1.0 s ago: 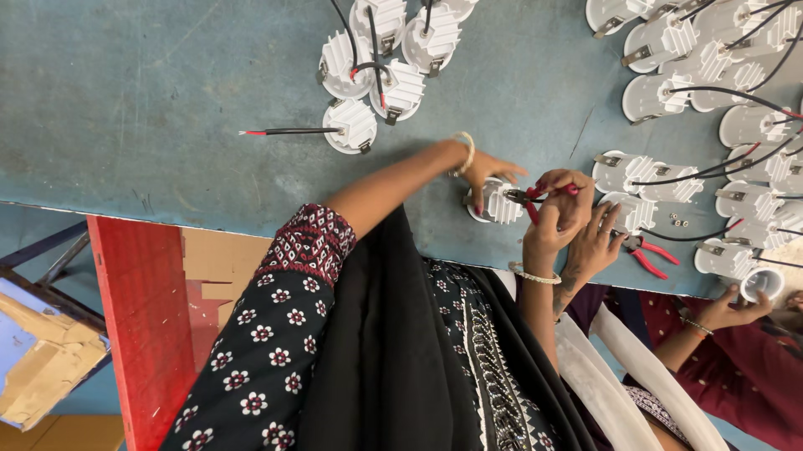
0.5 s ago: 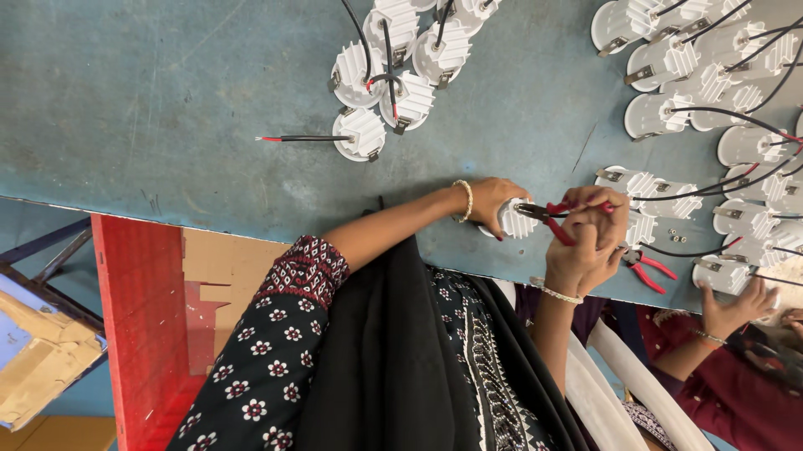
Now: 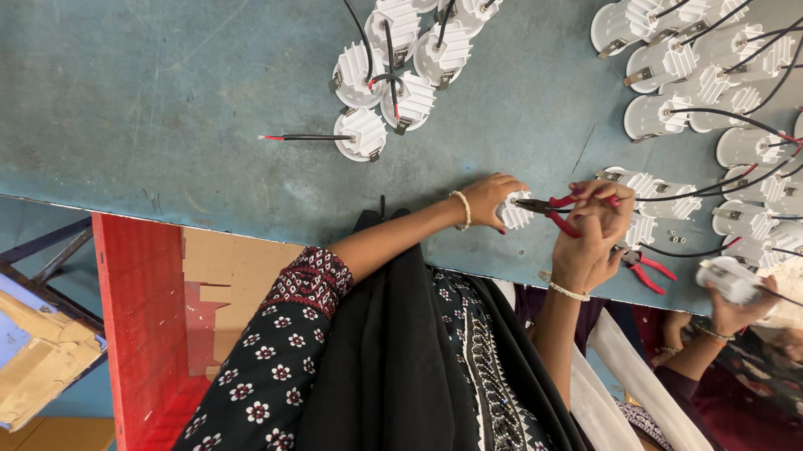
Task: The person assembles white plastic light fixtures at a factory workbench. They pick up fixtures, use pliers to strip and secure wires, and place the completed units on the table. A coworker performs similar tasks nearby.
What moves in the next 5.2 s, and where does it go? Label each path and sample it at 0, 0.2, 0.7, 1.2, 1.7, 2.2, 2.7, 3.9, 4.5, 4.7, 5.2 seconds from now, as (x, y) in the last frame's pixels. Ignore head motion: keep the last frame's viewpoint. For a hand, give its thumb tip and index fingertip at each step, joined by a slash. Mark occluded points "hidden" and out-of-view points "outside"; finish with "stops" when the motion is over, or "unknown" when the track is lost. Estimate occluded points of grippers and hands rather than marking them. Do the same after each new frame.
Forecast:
red-handled long-nose pliers: (552, 208) (542, 205) (539, 199) (538, 193) (537, 192) (537, 197) (529, 203) (540, 209) (559, 213) (559, 213) (570, 212)
left hand: (505, 233)/(528, 190) (527, 215)/(541, 193) (543, 197)/(548, 193) (537, 191)/(545, 187) (537, 189)/(543, 184) (537, 191)/(543, 182) (501, 201)/(516, 195) (492, 235)/(525, 197) (500, 241)/(526, 200) (499, 240)/(523, 198) (505, 232)/(525, 187)
right hand: (578, 222)/(597, 195) (558, 215)/(573, 189) (547, 216)/(557, 168) (548, 219)/(551, 157) (548, 218)/(547, 166) (551, 213)/(551, 177) (547, 215)/(549, 180) (567, 226)/(572, 190) (600, 230)/(611, 197) (602, 224)/(612, 194) (618, 211)/(633, 193)

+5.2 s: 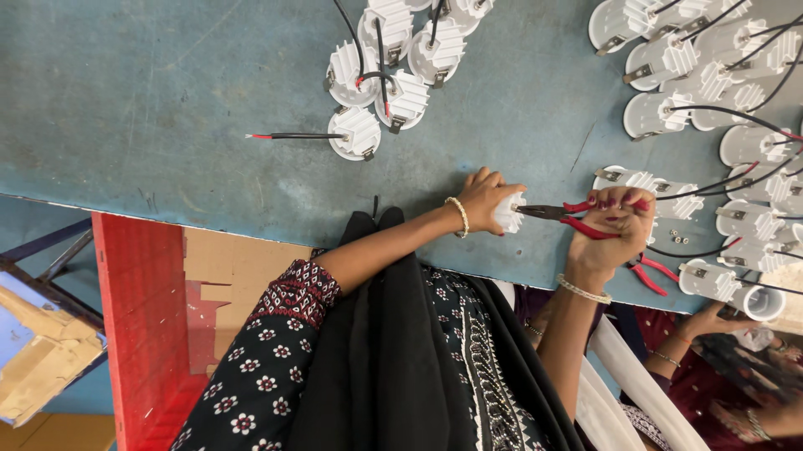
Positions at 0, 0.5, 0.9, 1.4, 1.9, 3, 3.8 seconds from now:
white light fixture with black wire: (506, 212) (486, 209) (455, 199) (408, 167) (378, 156) stops
red-handled long-nose pliers: (567, 214) (562, 210) (640, 237) (544, 252) (540, 249) (555, 212) (555, 212)
left hand: (503, 233)/(524, 187) (481, 231)/(498, 186) (460, 220)/(463, 177) (419, 186)/(404, 155) (389, 199)/(344, 157) (763, 394)/outside (464, 150)/(473, 122)
right hand: (616, 214)/(632, 196) (605, 210)/(654, 162) (694, 260)/(777, 236) (582, 258)/(610, 239) (674, 278)/(674, 248) (607, 157)/(604, 160) (645, 127)/(667, 84)

